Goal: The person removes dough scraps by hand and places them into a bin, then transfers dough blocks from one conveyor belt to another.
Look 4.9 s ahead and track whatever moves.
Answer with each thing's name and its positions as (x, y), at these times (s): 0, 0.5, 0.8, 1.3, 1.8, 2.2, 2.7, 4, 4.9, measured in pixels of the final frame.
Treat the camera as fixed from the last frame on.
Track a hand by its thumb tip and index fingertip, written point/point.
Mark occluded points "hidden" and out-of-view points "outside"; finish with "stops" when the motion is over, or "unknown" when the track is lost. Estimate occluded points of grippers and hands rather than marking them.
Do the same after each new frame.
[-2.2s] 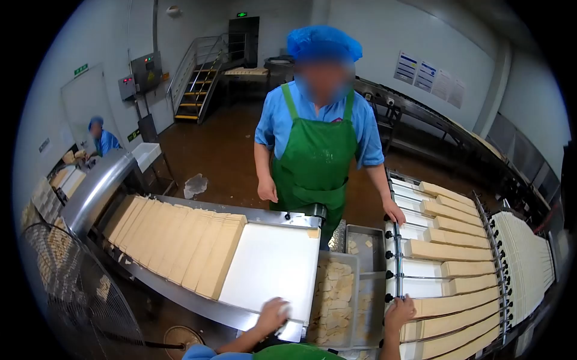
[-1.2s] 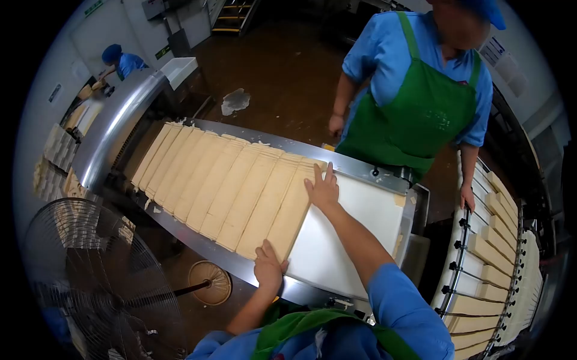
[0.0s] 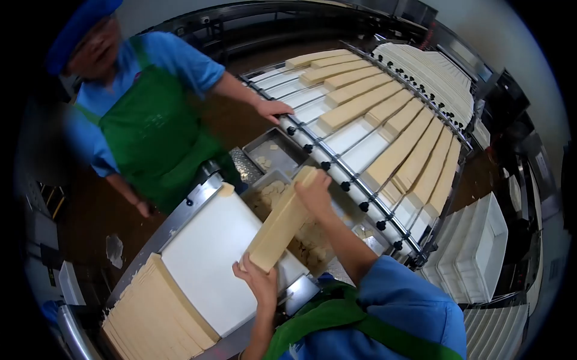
long dough block: (283, 219) (346, 166) (355, 158) (364, 151) (365, 151) (377, 144) stops
long dough block: (173, 311) (173, 311) (173, 311) (173, 311) (173, 311) (173, 311) (181, 297) (237, 246) (339, 140)
left hand: (270, 267)/(247, 254) (333, 191)/(323, 168) (344, 179)/(337, 159) (351, 169)/(346, 152) (319, 216)/(310, 204) (247, 301)/(234, 301) (209, 326)/(194, 337) (252, 291)/(224, 286) (320, 157)/(313, 137)
right hand: (297, 184)/(317, 170) (371, 139)/(376, 143) (378, 131)/(381, 135) (375, 132)/(384, 128) (372, 139)/(370, 134) (323, 187)/(322, 185) (214, 273)/(207, 263) (226, 218)/(242, 194) (359, 124)/(367, 124)

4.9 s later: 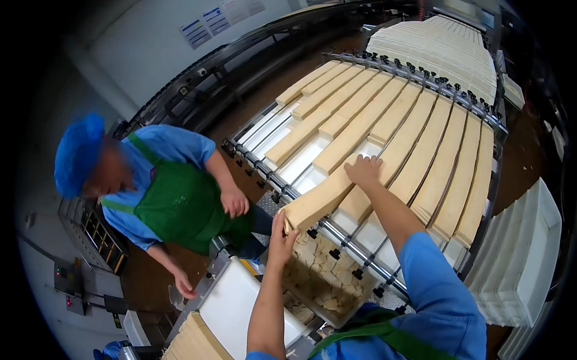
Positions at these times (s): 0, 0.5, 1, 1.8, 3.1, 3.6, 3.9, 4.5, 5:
long dough block: (320, 200) (340, 184) (344, 174) (366, 175) stops
long dough block: hidden hidden outside (200, 357) (196, 351) (204, 348) (226, 321) (395, 317) (436, 297)
small dough scrap: (288, 221) (307, 214) hidden hidden hidden hidden hidden hidden hidden
left hand: (296, 230)/(282, 211) (305, 225)/(299, 211) (293, 318)/(292, 313) outside outside outside (251, 346)/(233, 343) (361, 346)/(370, 337) (396, 348)/(414, 344)
right hand: (346, 166)/(361, 158) (345, 170)/(360, 154) (346, 176)/(343, 166) (226, 344)/(224, 340) (190, 329)/(185, 314) (199, 321)/(198, 305) (227, 294)/(234, 271) (442, 256)/(453, 249) (458, 239)/(462, 234)

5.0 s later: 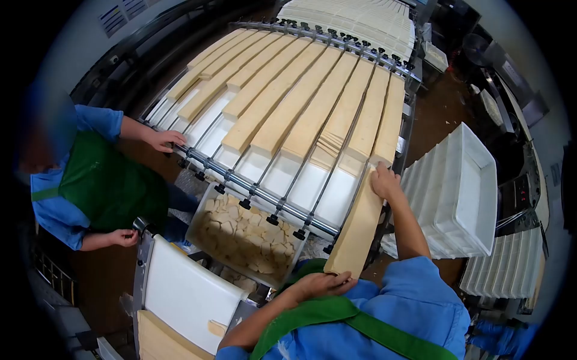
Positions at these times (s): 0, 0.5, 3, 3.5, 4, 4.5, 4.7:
long dough block: (359, 225) (369, 207) hidden (367, 199) (368, 193) (365, 187) (362, 185)
left hand: (338, 290)/(356, 282) (349, 273)/(364, 262) unknown
right hand: (374, 173)/(378, 170) (377, 162)/(391, 149) unknown

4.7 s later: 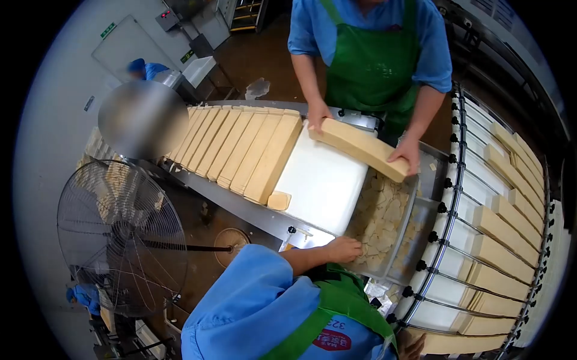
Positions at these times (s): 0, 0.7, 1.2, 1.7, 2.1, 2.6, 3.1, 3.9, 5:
long dough block: (455, 344) (443, 344) stops
long dough block: (274, 160) (273, 156) (271, 146) (273, 149) (303, 159) (411, 252) (433, 323) (449, 325) (445, 323)
left hand: (354, 257)/(356, 255) (268, 204)/(250, 190) (273, 198)/(254, 181) (276, 197)/(259, 180) (282, 201)/(272, 177) (355, 246)/(371, 221) (389, 325)/(415, 311) (412, 322)/(433, 314) (413, 318)/(433, 317)
right hand: (405, 331)/(414, 332) (395, 284)/(398, 275) (312, 137)/(327, 130) (281, 121)/(292, 109) (325, 133)/(347, 131) (445, 260)/(456, 275) (462, 318)/(459, 323) (466, 314)/(479, 314) (472, 316)/(482, 317)

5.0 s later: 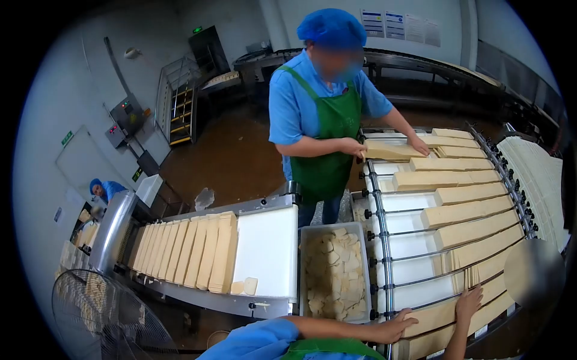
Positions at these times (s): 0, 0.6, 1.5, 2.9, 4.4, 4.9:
long dough block: (433, 317) (446, 311) (434, 308) stops
long dough block: (224, 252) (224, 252) (224, 252) (223, 245) (427, 291) (423, 295)
left hand: (397, 331)/(416, 319) (336, 296)/(334, 274) (255, 288)/(242, 280) (238, 284)/(222, 271) (390, 309)/(400, 289) (385, 299)/(400, 284)
right hand: (466, 294)/(478, 286) (396, 326)/(409, 310) (342, 290)/(351, 274) (236, 224)/(245, 213) (465, 271)/(470, 276) (462, 269)/(476, 271)

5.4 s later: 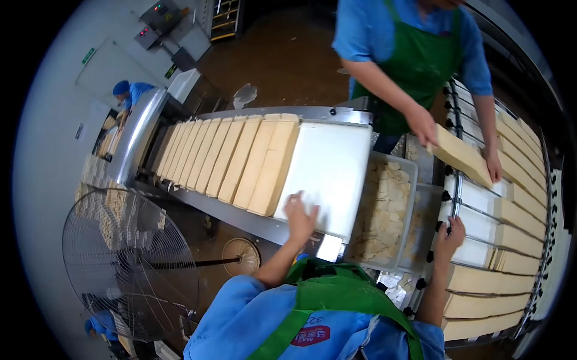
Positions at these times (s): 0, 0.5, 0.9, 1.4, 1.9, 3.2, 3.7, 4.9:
long dough block: (275, 166) (282, 162) (283, 164) (332, 170) (437, 234) (492, 258) (482, 258) (442, 236)
long dough block: (239, 160) (239, 160) (239, 160) (239, 160) (239, 160) (239, 160) (239, 160) (280, 164)
small dough scrap: hidden hidden hidden hidden hidden (437, 235) (350, 236) hidden
left hand: (316, 209)/(302, 194) (275, 206)/(254, 194) (277, 207)/(258, 194) (301, 216)/(288, 191) (393, 234)/(406, 206) (430, 243)/(442, 224) (329, 215)/(331, 200) (271, 206)/(251, 191)
right hand: (445, 225)/(451, 218) (320, 166)/(326, 154) (278, 128)/(288, 114) (337, 143)/(362, 134) (475, 237)/(479, 251) (454, 247)/(455, 240) (452, 242)/(456, 236) (277, 133)/(286, 118)

